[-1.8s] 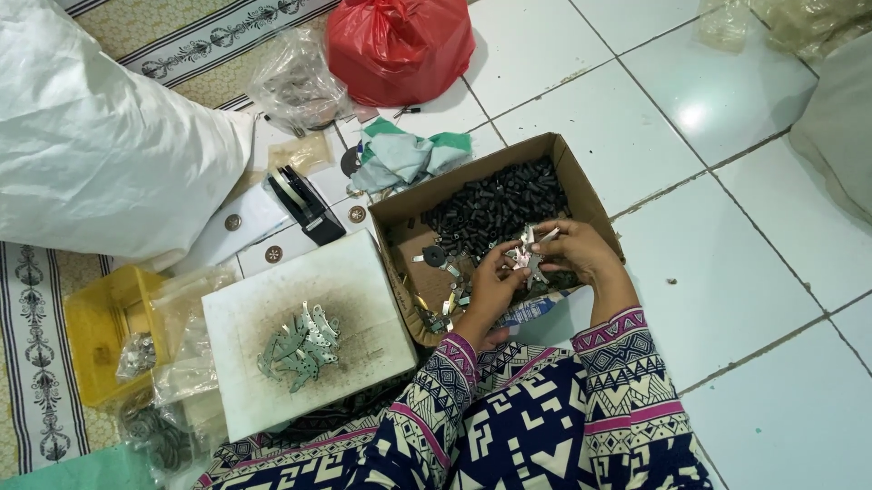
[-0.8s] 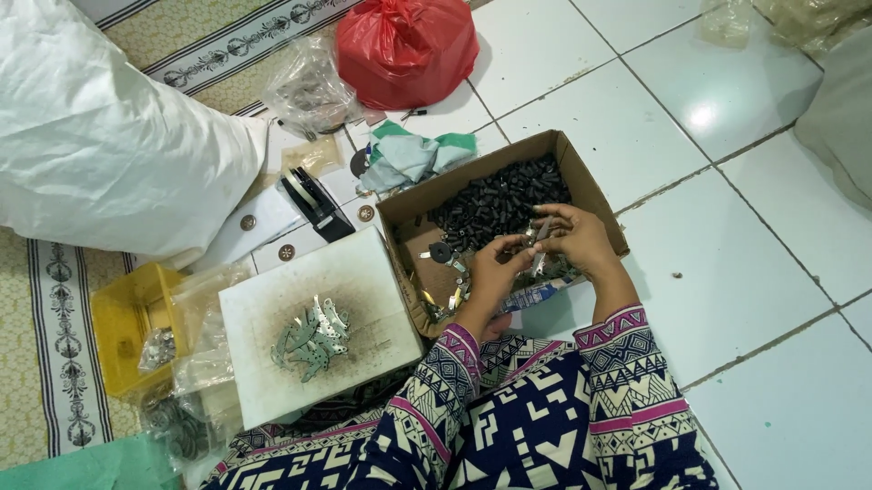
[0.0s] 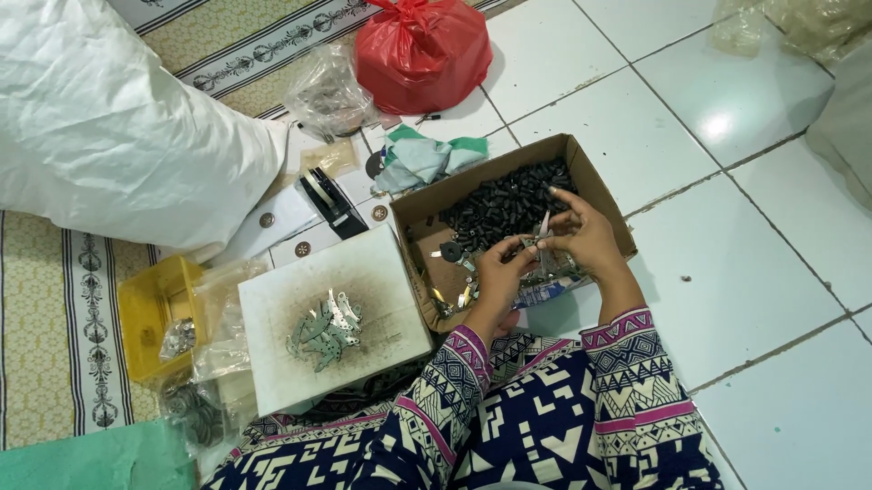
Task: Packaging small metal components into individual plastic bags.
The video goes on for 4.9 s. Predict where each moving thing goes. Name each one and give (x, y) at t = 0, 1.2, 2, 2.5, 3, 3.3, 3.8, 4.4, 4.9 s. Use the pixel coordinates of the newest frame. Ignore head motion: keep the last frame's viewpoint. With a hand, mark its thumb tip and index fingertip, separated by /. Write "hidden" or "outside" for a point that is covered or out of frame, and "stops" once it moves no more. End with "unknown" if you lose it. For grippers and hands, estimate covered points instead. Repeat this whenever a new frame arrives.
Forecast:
bunch of flat metal parts: (541, 240) (378, 299) (337, 348) hidden hidden hidden hidden hidden hidden
left hand: (533, 248)/(529, 237) (372, 314)/(364, 299) (340, 361)/(328, 338) (430, 397)/(426, 368) (472, 340)/(474, 325) (524, 263)/(520, 256) (519, 285)/(515, 269) (530, 278)/(521, 276) (522, 258)/(522, 255)
right hand: (539, 248)/(552, 193) (379, 308)/(381, 248) (341, 348)/(343, 307) (508, 301)/(504, 271) (565, 252)/(569, 233) (571, 255)/(572, 260) (564, 261)/(562, 269) (550, 270)/(550, 269) (541, 265)/(543, 252)

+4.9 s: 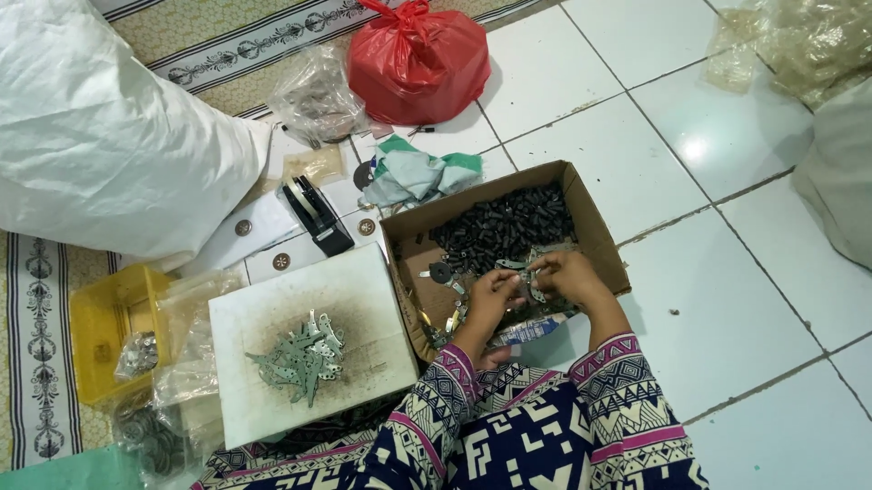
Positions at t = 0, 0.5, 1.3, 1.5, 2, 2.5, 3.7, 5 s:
bunch of flat metal parts: (529, 282) (507, 284) (310, 347) (305, 353) hidden hidden hidden hidden
bunch of flat metal parts: hidden hidden hidden hidden hidden (527, 272) (527, 267) (385, 308)
left hand: (515, 277)/(514, 273) (497, 271)/(493, 261) (294, 363)/(289, 346) (280, 365)/(272, 347) (282, 349)/(272, 335) (504, 292)/(510, 282) (526, 274)/(517, 263) (376, 316)/(375, 305)
right hand: (534, 286)/(537, 271) (509, 279)/(513, 259) (332, 347)/(324, 321) (338, 344)/(330, 322) (372, 323)/(364, 302) (548, 270)/(546, 262) (523, 265)/(532, 258) (383, 313)/(386, 283)

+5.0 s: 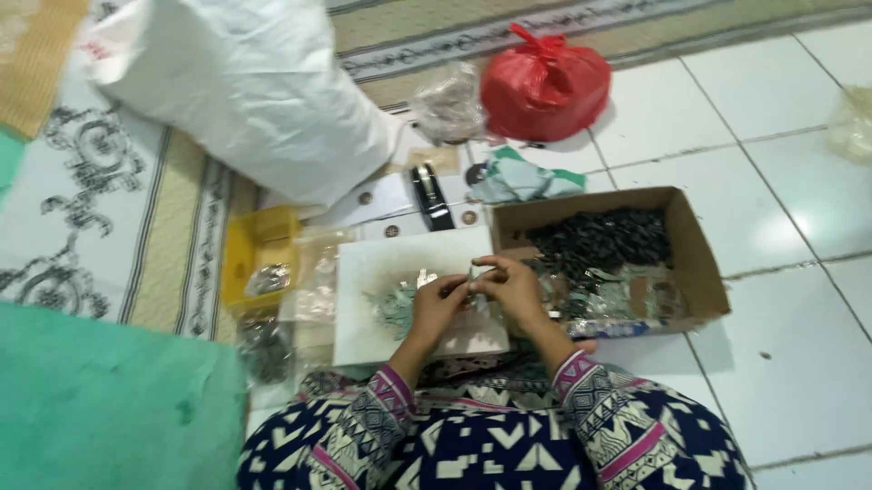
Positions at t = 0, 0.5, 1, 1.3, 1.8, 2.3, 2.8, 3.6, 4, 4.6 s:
small clear plastic bag: hidden hidden hidden hidden (300, 305) (295, 324) (293, 335) (234, 342) (314, 384) (401, 363)
left hand: (470, 286)/(467, 278) (361, 302)/(350, 286) (282, 321)/(271, 311) (295, 318)/(285, 297) (286, 315)/(274, 298) (274, 321)/(266, 315) (283, 350)/(298, 342) (193, 364)/(210, 355) (297, 363)/(297, 365) (386, 385)/(378, 359)
right hand: (470, 288)/(476, 263) (421, 276)/(423, 254) (318, 308)/(313, 290) (313, 312)/(308, 294) (311, 306)/(312, 305) (312, 320)/(300, 310) (302, 345)/(292, 329) (325, 315)/(316, 305) (295, 402)/(302, 363) (418, 360)/(416, 355)

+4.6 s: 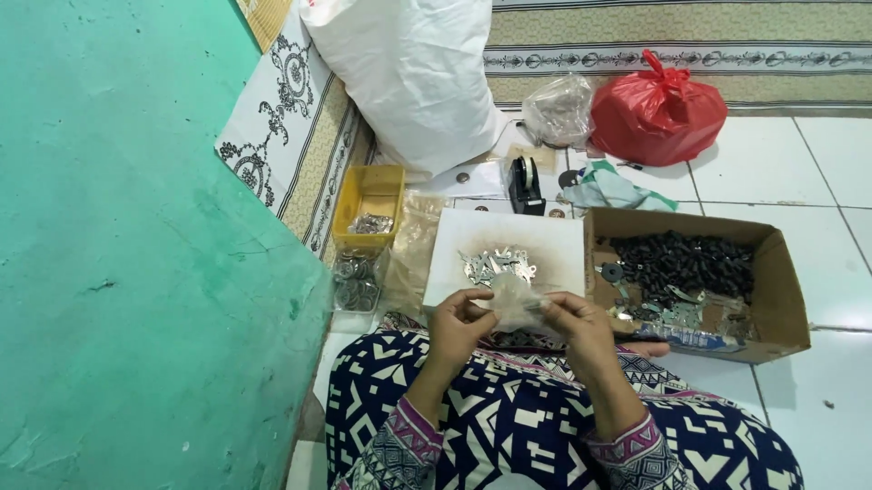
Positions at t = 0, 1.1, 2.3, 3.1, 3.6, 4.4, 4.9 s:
small clear plastic bag: (515, 304) (500, 318) (463, 282) (454, 270) (459, 269) (464, 267) (469, 269)
few flat metal plates: hidden hidden hidden hidden hidden (511, 257) (483, 261)
left hand: (497, 319)/(491, 297) (501, 319)/(486, 295) (447, 279)/(461, 280) (447, 281)/(451, 268) (451, 272)/(448, 260) (456, 267)/(452, 254) (460, 269)/(457, 260)
right hand: (534, 303)/(532, 299) (504, 333)/(515, 275) (483, 285)/(465, 227) (498, 288)/(506, 259) (503, 284)/(500, 268) (518, 264)/(516, 250) (487, 267)/(490, 259)

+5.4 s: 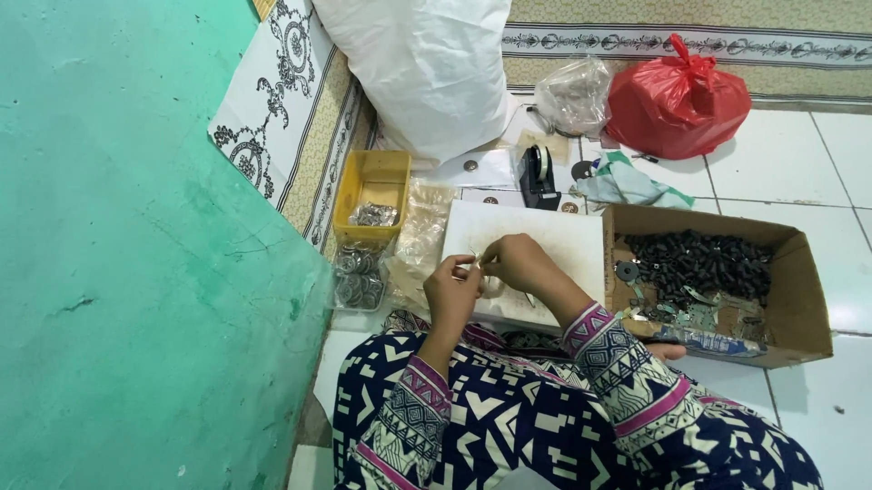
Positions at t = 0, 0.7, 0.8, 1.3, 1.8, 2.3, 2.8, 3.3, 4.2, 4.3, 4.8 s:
small stack of metal plates: hidden hidden hidden (530, 268) (527, 259) (542, 255) (516, 264) (500, 256) (496, 268) (495, 268) (488, 279)
left hand: (474, 272)/(473, 261) (476, 281)/(487, 279) (464, 279)/(478, 276) (474, 289)/(482, 275) (484, 292)/(475, 270) (489, 288)/(482, 282) (486, 280)/(485, 284) (492, 280)/(491, 283) (485, 273)/(483, 276) (486, 271)/(483, 274) (476, 265)/(475, 270)
right hand: (489, 269)/(485, 263) (503, 261)/(496, 233) (503, 267)/(498, 239) (522, 287)/(529, 256) (519, 284)/(526, 245) (540, 266)/(546, 237) (516, 283)/(513, 253) (503, 275)/(505, 246) (491, 277)/(497, 245) (497, 277)/(498, 255) (491, 272)/(491, 254)

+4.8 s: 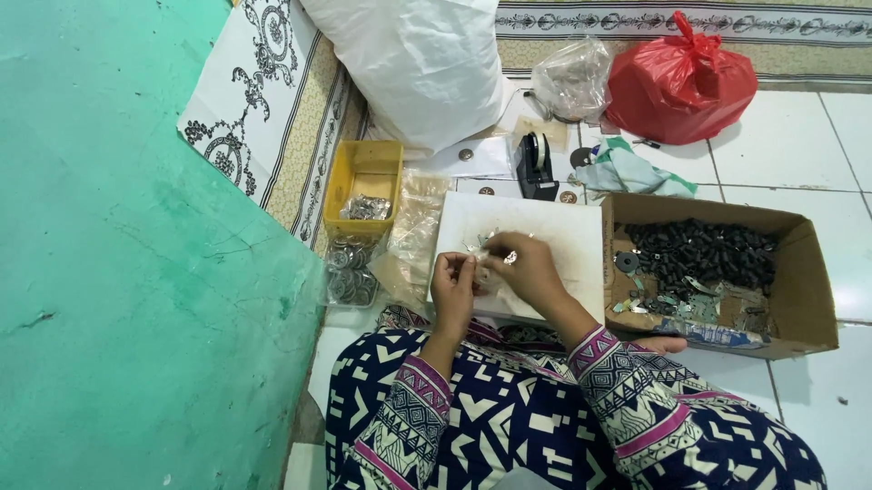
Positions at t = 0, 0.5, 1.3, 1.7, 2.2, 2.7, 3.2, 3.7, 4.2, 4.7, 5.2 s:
small clear plastic bag: (485, 278) (473, 277) (488, 272) (497, 276) (494, 276) (481, 270) (474, 280) (475, 281) (476, 275) (474, 258) (487, 255)
curved flat metal plates: hidden hidden hidden (540, 253) (520, 253) (529, 222) (479, 251) (479, 260) (477, 266) hidden hidden
left hand: (471, 257)/(470, 262) (452, 275)/(445, 262) (476, 268)/(469, 259) (479, 273)/(479, 258) (477, 270)/(469, 271) (468, 261)/(462, 268) (459, 256)/(460, 264) (459, 253)/(457, 259) (461, 249)/(461, 254) (462, 262)/(454, 250) (479, 258)/(469, 245)
right hand: (486, 265)/(486, 246) (493, 277)/(483, 252) (520, 267)/(505, 260) (524, 270)/(542, 239) (524, 272)/(533, 256) (539, 238)/(548, 227) (488, 259)/(489, 245) (495, 265)/(490, 259) (490, 259)/(484, 250) (509, 254)/(515, 228) (534, 271)/(540, 255)

